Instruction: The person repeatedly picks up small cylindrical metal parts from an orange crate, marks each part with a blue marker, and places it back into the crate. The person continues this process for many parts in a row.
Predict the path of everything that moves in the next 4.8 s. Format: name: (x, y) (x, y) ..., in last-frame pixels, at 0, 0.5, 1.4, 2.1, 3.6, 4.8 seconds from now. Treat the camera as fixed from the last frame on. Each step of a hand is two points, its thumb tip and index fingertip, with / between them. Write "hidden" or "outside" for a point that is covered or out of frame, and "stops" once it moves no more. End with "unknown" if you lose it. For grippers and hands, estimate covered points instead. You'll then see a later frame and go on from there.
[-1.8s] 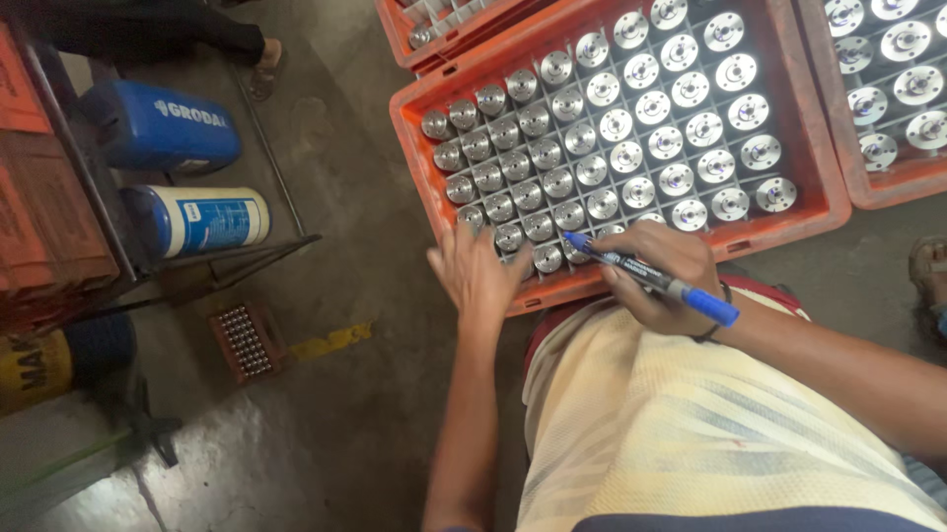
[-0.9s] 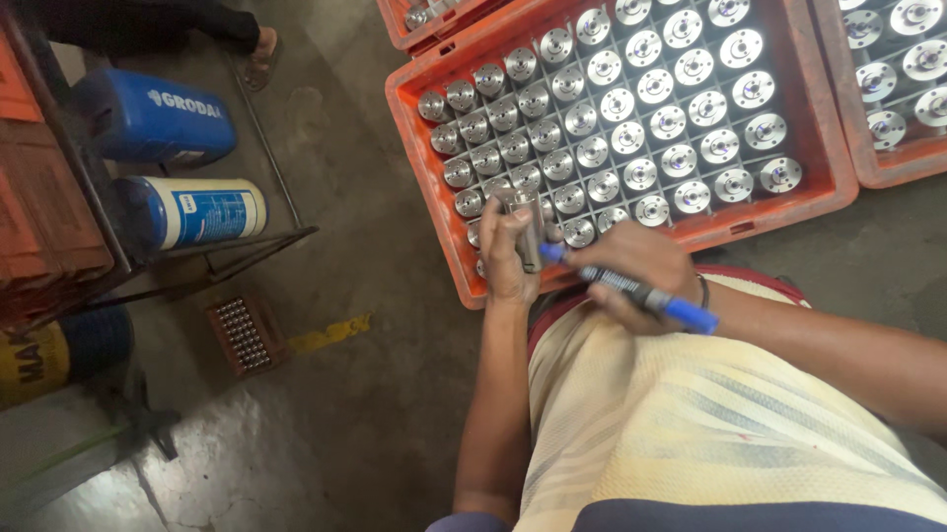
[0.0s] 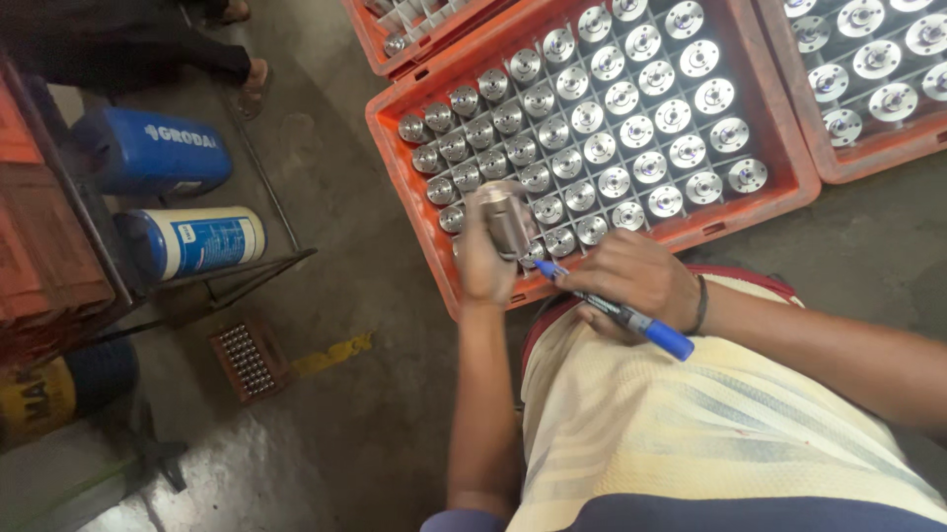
blue permanent marker: (616, 310) (631, 280) (644, 298) (673, 274) (694, 291) (762, 241)
cylindrical metal part: (506, 223) (529, 230) hidden hidden hidden hidden
cylindrical metal part: (580, 195) (580, 195) (580, 195) (580, 195) (584, 221) hidden
left hand: (467, 191)/(510, 184) (527, 211)/(524, 190) (513, 176)/(551, 170) (552, 203)/(532, 201) (597, 182)/(587, 170) (631, 194)/(589, 176)
right hand: (585, 303)/(570, 281) (592, 273)/(577, 249) (612, 290)/(597, 267) (636, 268)/(623, 243) (655, 284)/(643, 262) (727, 226)/(713, 201)

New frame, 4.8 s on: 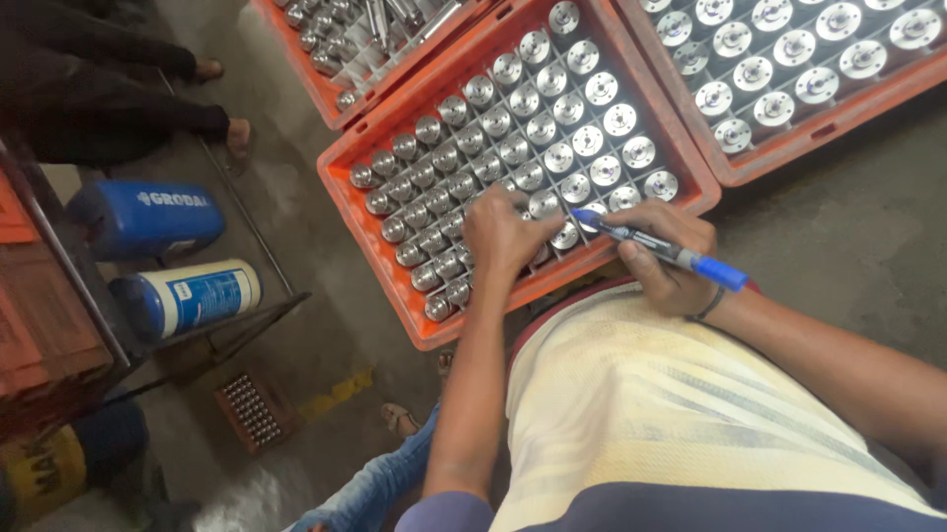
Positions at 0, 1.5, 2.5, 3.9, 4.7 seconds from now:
blue permanent marker: (658, 248) (682, 252) (662, 282) (665, 275) (691, 266)
left hand: (558, 215)/(520, 203) (593, 198)/(555, 203) (564, 173)/(571, 174) (534, 180)/(572, 181) (578, 243)/(539, 246)
right hand: (627, 238)/(613, 218) (648, 241)/(640, 218) (628, 273)/(621, 250) (629, 270)/(618, 247) (656, 257)/(649, 230)

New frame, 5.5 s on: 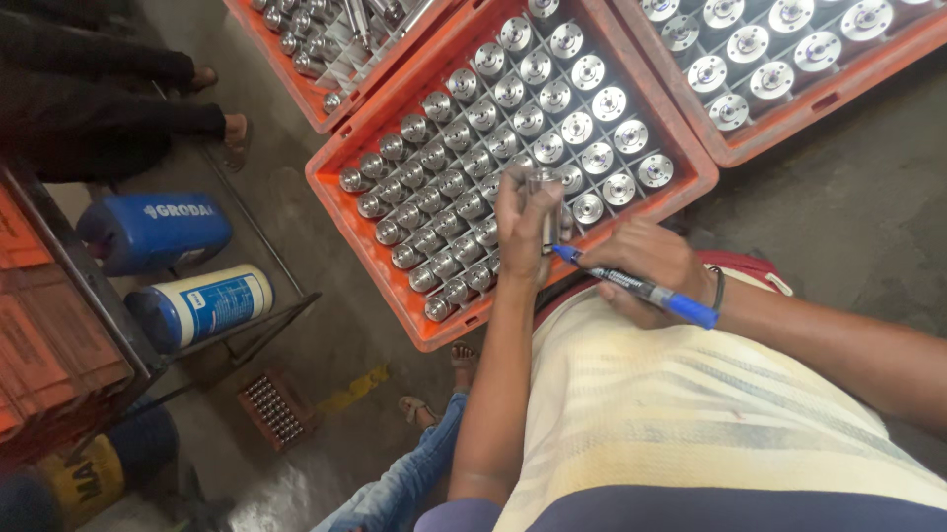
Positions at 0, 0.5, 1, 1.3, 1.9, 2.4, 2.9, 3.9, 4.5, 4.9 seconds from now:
blue permanent marker: (635, 285) (670, 261) (614, 302) (600, 293) (627, 271) (589, 307) (577, 315) (577, 283) (543, 293) (547, 300)
cylindrical metal part: hidden hidden (496, 232) (508, 232) (526, 251) hidden hidden hidden hidden hidden
cylindrical metal part: hidden hidden hidden hidden hidden (461, 252) (488, 255) hidden hidden hidden
left hand: (550, 186)/(540, 175) (520, 222)/(524, 214) (467, 216)/(495, 201) (473, 208)/(507, 199) (486, 245)/(497, 236) (429, 248)/(455, 228) (482, 233)/(476, 217) (475, 281)/(445, 280) (438, 238)/(454, 221) (456, 246)/(453, 229)
right hand: (599, 280)/(590, 261) (633, 254)/(624, 229) (580, 298)/(569, 278) (568, 292)/(552, 275) (591, 267)/(579, 244) (560, 306)/(543, 287) (547, 314)/(532, 299) (545, 288)/(531, 265) (516, 299)/(496, 283) (518, 307)/(500, 289)

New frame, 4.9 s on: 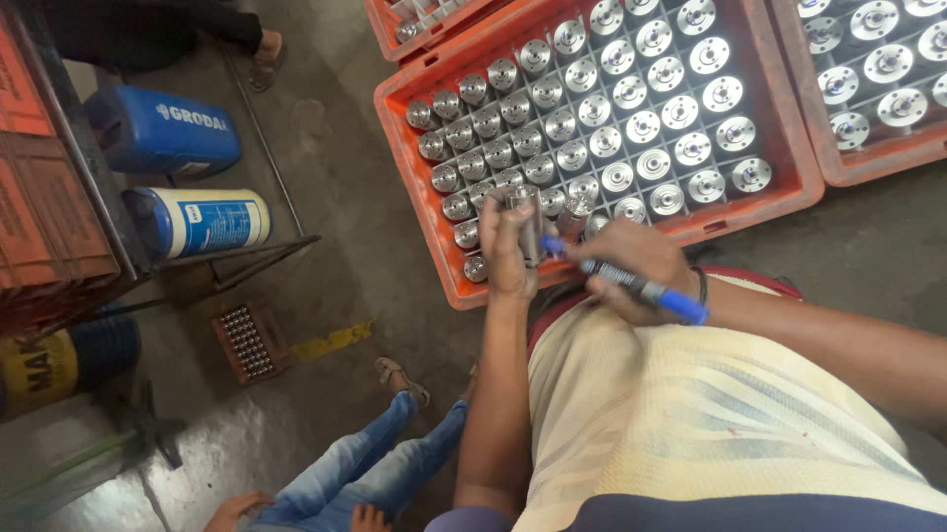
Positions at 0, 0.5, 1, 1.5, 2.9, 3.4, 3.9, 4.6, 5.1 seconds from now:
blue permanent marker: (624, 279) (641, 260) (597, 308) (589, 303) (598, 309) (587, 313) (609, 273) (627, 249) (594, 270)
cylindrical metal part: hidden (479, 251) (490, 240) (501, 241) hidden hidden hidden hidden hidden
cylindrical metal part: (475, 267) hidden hidden hidden (456, 258) (490, 255) (468, 274) (477, 265) (477, 265)
cylindrical metal part: (456, 207) (456, 207) (456, 207) (456, 207) (456, 207) (456, 207) (456, 207) (429, 217) (496, 223)
left hand: (523, 207)/(520, 190) (510, 249)/(494, 234) (462, 216)/(499, 205) (495, 222)/(493, 201) (415, 235)/(455, 218) (483, 238)/(488, 219) (472, 279)/(457, 259) (438, 217)/(407, 205) (465, 196)/(491, 181)
right hand: (590, 280)/(577, 257) (605, 254)/(594, 230) (568, 306)/(552, 282) (559, 304)/(545, 283) (561, 305)/(550, 286) (550, 317)/(537, 300) (574, 273)/(559, 249) (591, 241)/(577, 218) (558, 266)/(545, 248)

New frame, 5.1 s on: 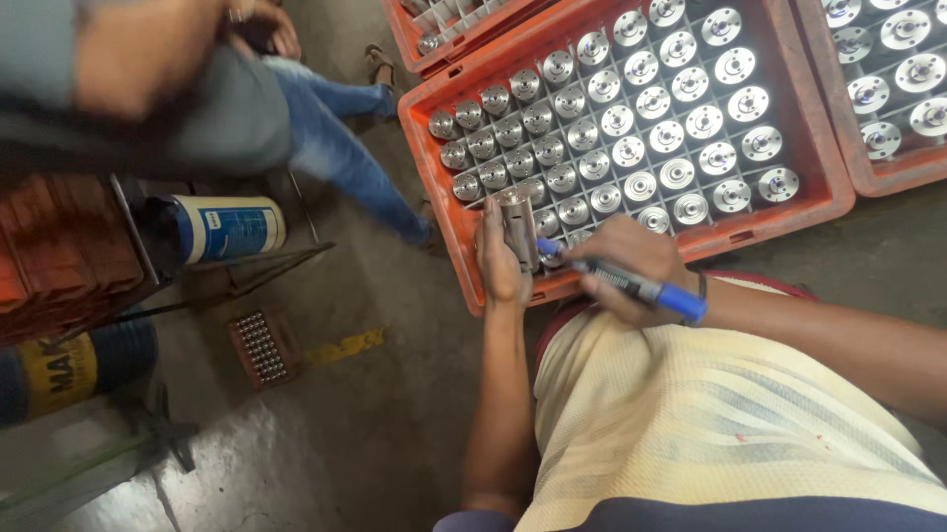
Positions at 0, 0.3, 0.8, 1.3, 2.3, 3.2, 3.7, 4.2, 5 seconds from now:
blue permanent marker: (621, 279) (610, 294) (634, 264) (620, 283) (660, 261) (646, 289) (693, 246) (686, 262) (728, 249)
cylindrical metal part: (504, 204) (504, 204) (504, 204) (533, 219) hidden hidden hidden hidden hidden
cylindrical metal part: (531, 191) (531, 191) (531, 191) (530, 192) (526, 194) (550, 212) hidden hidden hidden
cylindrical metal part: (561, 177) (561, 177) (561, 177) (561, 177) (561, 177) hidden hidden (587, 193) (564, 180)
left hand: (488, 205)/(514, 190) (499, 213)/(510, 206) (515, 209)/(484, 190) (511, 200)/(538, 186) (541, 202)/(512, 184) (533, 188)/(546, 168) (578, 189)/(543, 168) (566, 156)/(606, 159) (588, 183)/(564, 157)
right hand: (585, 275)/(571, 257) (580, 293)/(565, 273) (602, 258)/(589, 236) (592, 277)/(574, 252) (634, 256)/(618, 229) (616, 286)/(603, 263) (661, 239)/(649, 213) (656, 254)/(646, 230) (696, 239)/(686, 211)

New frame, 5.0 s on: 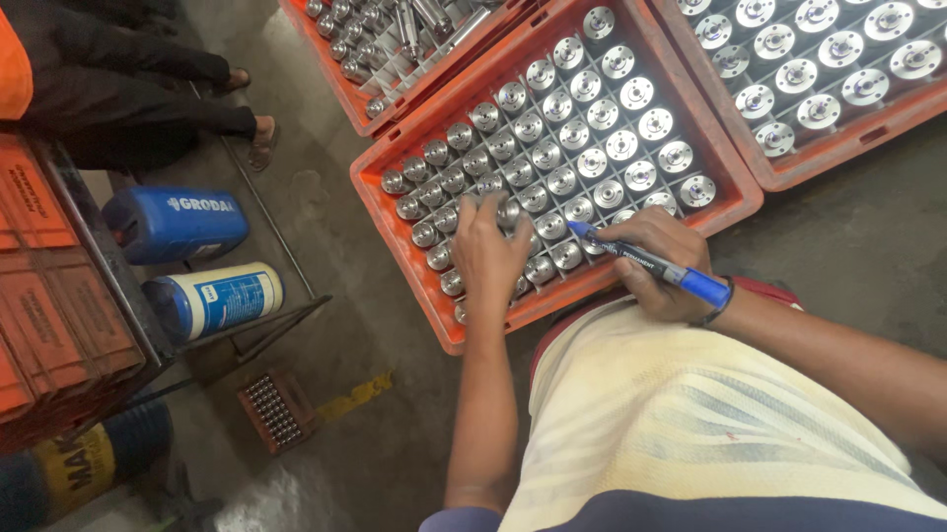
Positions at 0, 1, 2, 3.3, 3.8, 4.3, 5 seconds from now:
blue permanent marker: (648, 262) (648, 270) (690, 254) (712, 252) (722, 245) (685, 278) (745, 211)
cylindrical metal part: hidden hidden hidden hidden (580, 167) (591, 198) (594, 166)
left hand: (529, 216)/(504, 195) (549, 198)/(550, 182) (572, 194)/(539, 177) (586, 184)/(549, 162) (599, 167)/(568, 146) (569, 167)/(600, 168) (606, 172)/(578, 146)
right hand: (619, 257)/(606, 232) (616, 267)/(606, 243) (659, 247)/(647, 223) (681, 246)/(669, 219) (691, 236)/(678, 212) (652, 274)/(641, 252) (709, 205)/(696, 180)

